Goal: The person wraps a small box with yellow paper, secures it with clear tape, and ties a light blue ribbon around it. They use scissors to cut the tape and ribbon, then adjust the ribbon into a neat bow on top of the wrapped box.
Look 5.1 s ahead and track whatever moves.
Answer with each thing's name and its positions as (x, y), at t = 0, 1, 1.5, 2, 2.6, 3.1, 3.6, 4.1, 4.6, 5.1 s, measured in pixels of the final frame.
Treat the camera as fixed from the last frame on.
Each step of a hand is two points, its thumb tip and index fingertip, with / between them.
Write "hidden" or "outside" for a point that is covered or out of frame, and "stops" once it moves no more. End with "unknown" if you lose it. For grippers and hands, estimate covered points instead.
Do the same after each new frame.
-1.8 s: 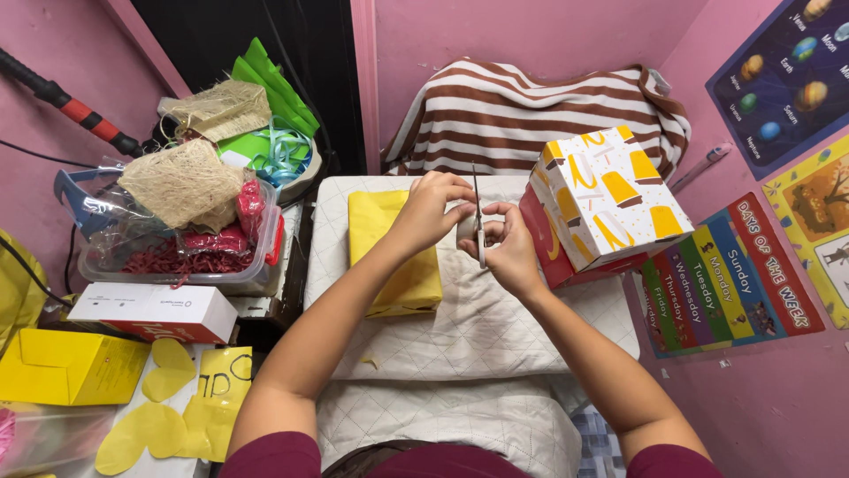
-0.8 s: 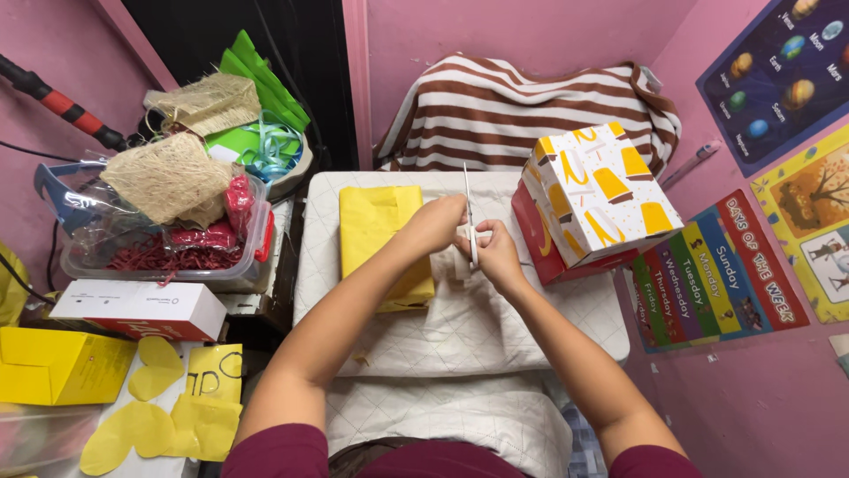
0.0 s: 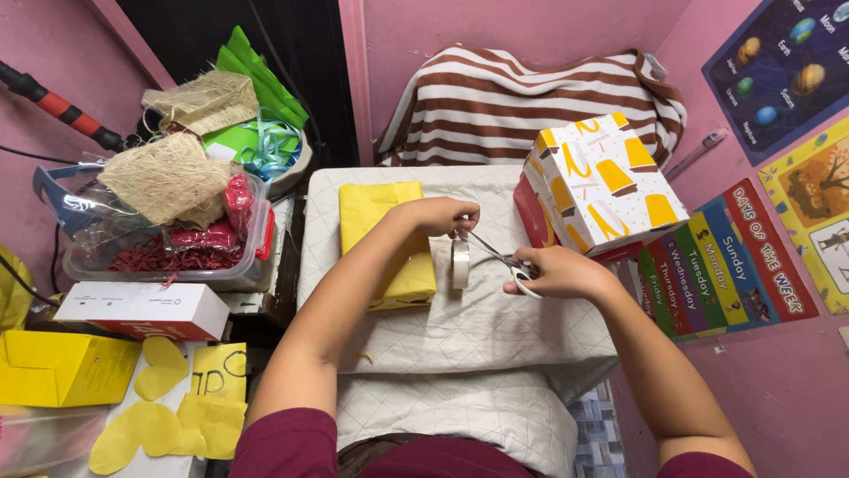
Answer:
left hand: (464, 227)/(463, 228) (456, 230)/(462, 230) (471, 196)/(469, 199) (461, 249)/(472, 198) (467, 225)/(473, 204) (389, 207)/(398, 179) (394, 223)/(390, 191) stops
right hand: (504, 292)/(516, 270) (497, 276)/(506, 260) (486, 278)/(503, 265) (490, 269)/(518, 257) (495, 223)/(499, 222) (435, 189)/(438, 194) (413, 200)/(416, 207) (400, 199)/(407, 206) (398, 205)/(405, 204) (391, 199)/(424, 193)

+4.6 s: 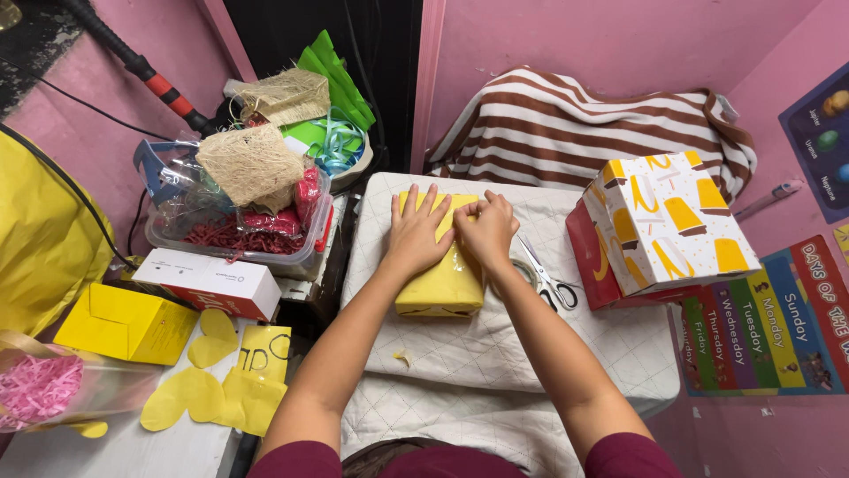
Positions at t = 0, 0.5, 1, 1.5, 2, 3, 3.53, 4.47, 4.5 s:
yellow wrapped box: (439, 255) (439, 255) (441, 249) (450, 235) (450, 238) (459, 235) stops
left hand: (453, 234)/(450, 197) (453, 234)/(447, 198) (402, 217)/(411, 216) (403, 213)/(411, 192) (416, 209)/(421, 203) (362, 140)/(352, 140) (352, 146)/(346, 140) (319, 14)/outside (317, 2)/outside
right hand: (458, 214)/(464, 214) (453, 207)/(485, 206) (485, 214)/(467, 218) (503, 218)/(491, 193) (478, 216)/(479, 197) (427, 191)/(424, 174) (424, 180)/(419, 164) (429, 179)/(425, 161) (430, 181)/(426, 162)

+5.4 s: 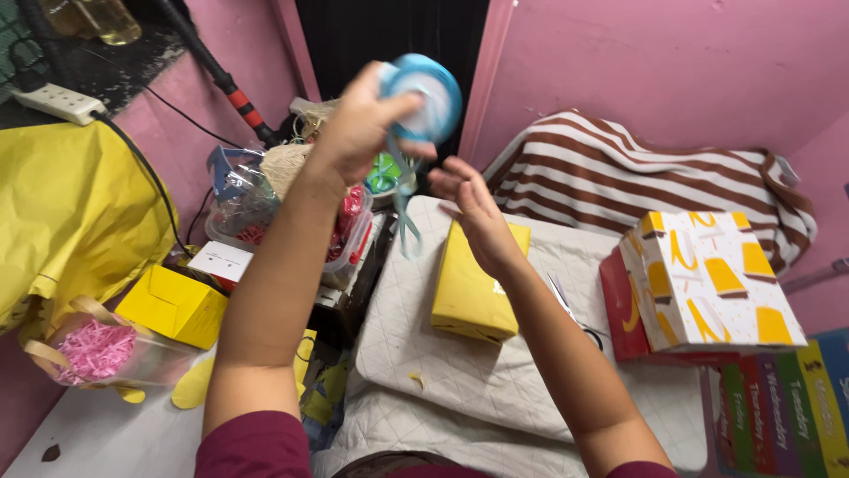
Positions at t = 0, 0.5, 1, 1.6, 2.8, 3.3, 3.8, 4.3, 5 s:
yellow wrapped box: (478, 283) (478, 283) (478, 283) (478, 283) (478, 283) (478, 283) (478, 283) (478, 283) (459, 268)
light blue ribbon spool: (421, 100) (477, 181) (587, 157) (647, 148) (551, 268) stops
length of light blue ribbon: (405, 212) (426, 244) (486, 246) (514, 201) (531, 179) (490, 220) (468, 190) (474, 220) (464, 219)
left hand: (418, 92)/(414, 77) (475, 179)/(485, 153) (428, 242)/(435, 203) (439, 219)/(431, 225) (476, 185)/(473, 198) (493, 214)/(481, 221) (406, 158)/(404, 183) (444, 234)/(440, 241) (422, 238)/(421, 239)
right hand: (473, 187)/(454, 172) (491, 190)/(493, 160) (598, 150)/(584, 137) (653, 153)/(662, 145) (604, 168)/(587, 184) (486, 227)/(483, 196) (538, 209)/(535, 218) (517, 254)/(510, 253) (535, 217)/(528, 212)

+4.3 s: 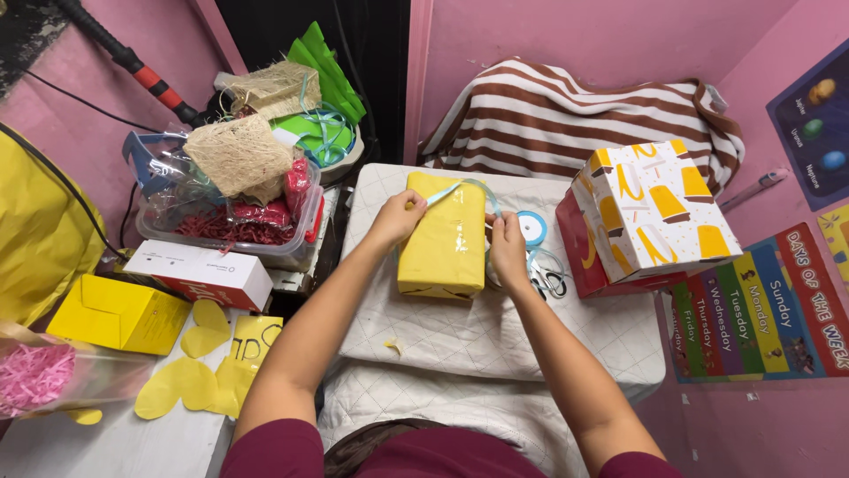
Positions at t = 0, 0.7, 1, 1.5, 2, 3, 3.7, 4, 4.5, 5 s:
yellow wrapped box: (443, 236) (440, 236) (436, 248) (431, 246) (433, 218) (392, 217) (439, 231) (439, 231) (439, 231) (425, 227)
length of light blue ribbon: (454, 187) (443, 186) (438, 182) (386, 188) (398, 165) (489, 278) (466, 186) (447, 136) (441, 210) (403, 197)
left hand: (424, 204)/(421, 211) (401, 207)/(400, 208) (388, 216)/(386, 217) (367, 212)/(366, 212) (390, 175)/(385, 180) (359, 184)/(374, 193) (392, 197)/(390, 201) (389, 136)/(387, 144) (419, 226)/(411, 237) (376, 231)/(377, 235)
right hand: (498, 219)/(491, 219) (514, 180)/(507, 175) (493, 164)/(485, 161) (467, 199)/(454, 193) (479, 196)/(469, 190) (442, 207)/(434, 209) (482, 196)/(480, 195) (506, 173)/(500, 174) (475, 189)/(473, 190) (469, 177)/(461, 179)

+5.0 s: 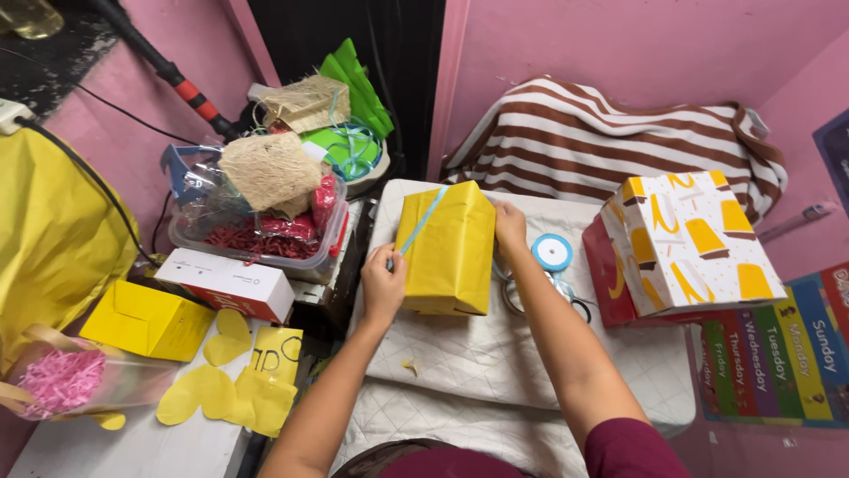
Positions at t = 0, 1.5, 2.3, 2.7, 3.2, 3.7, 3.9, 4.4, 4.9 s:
yellow wrapped box: (446, 250) (487, 247) (506, 252) (470, 262) stops
length of light blue ribbon: (424, 218) (460, 219) (522, 273) (470, 274) (457, 263) (457, 261) (460, 259) (462, 255) (468, 215)
left hand: (397, 253)/(397, 257) (456, 245)/(454, 258) (478, 229)/(481, 235) (454, 217)/(451, 220) (454, 219)/(459, 227) (476, 234)/(462, 242) (474, 235)/(460, 240) (463, 208)/(462, 206) (470, 235)/(462, 238)
right hand: (491, 199)/(484, 200) (480, 311)/(474, 332) (524, 245)/(532, 239) (483, 247)/(491, 240) (480, 204)/(476, 203) (481, 200)/(486, 195) (491, 200)/(496, 196) (499, 196)/(498, 190) (474, 189)/(478, 182)

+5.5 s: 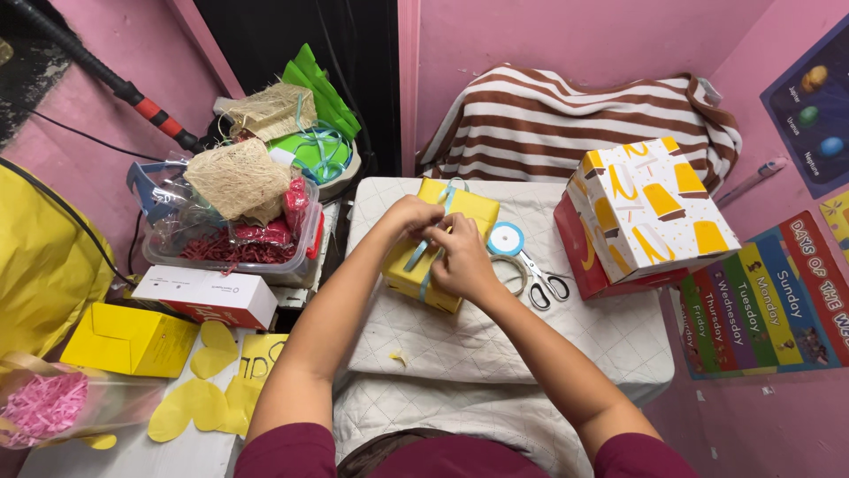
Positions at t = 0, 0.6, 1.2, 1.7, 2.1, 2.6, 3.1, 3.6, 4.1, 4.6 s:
yellow wrapped box: (438, 244) (438, 244) (438, 244) (438, 244) (438, 244) (438, 244) (442, 243) (439, 213) (439, 239) (417, 253)
length of light blue ribbon: (427, 242) (443, 245) (461, 233) (446, 224) (447, 227) (447, 225) (449, 220) (466, 198) (463, 211) (420, 227)
left hand: (442, 215)/(440, 224) (455, 188)/(449, 190) (499, 84)/(510, 88) (405, 218)/(396, 205) (404, 216)/(407, 219) (396, 226)/(400, 231) (401, 242)/(401, 246) (379, 223)/(398, 221) (411, 248)/(434, 236) (450, 266)/(465, 259)
right hand: (442, 255)/(427, 236) (462, 231)/(457, 229) (467, 235)/(464, 232) (483, 234)/(481, 230) (486, 244)/(489, 244) (487, 242)/(481, 249) (484, 240)/(475, 247) (496, 229)/(484, 226) (494, 241)/(490, 244) (463, 237)/(461, 244)

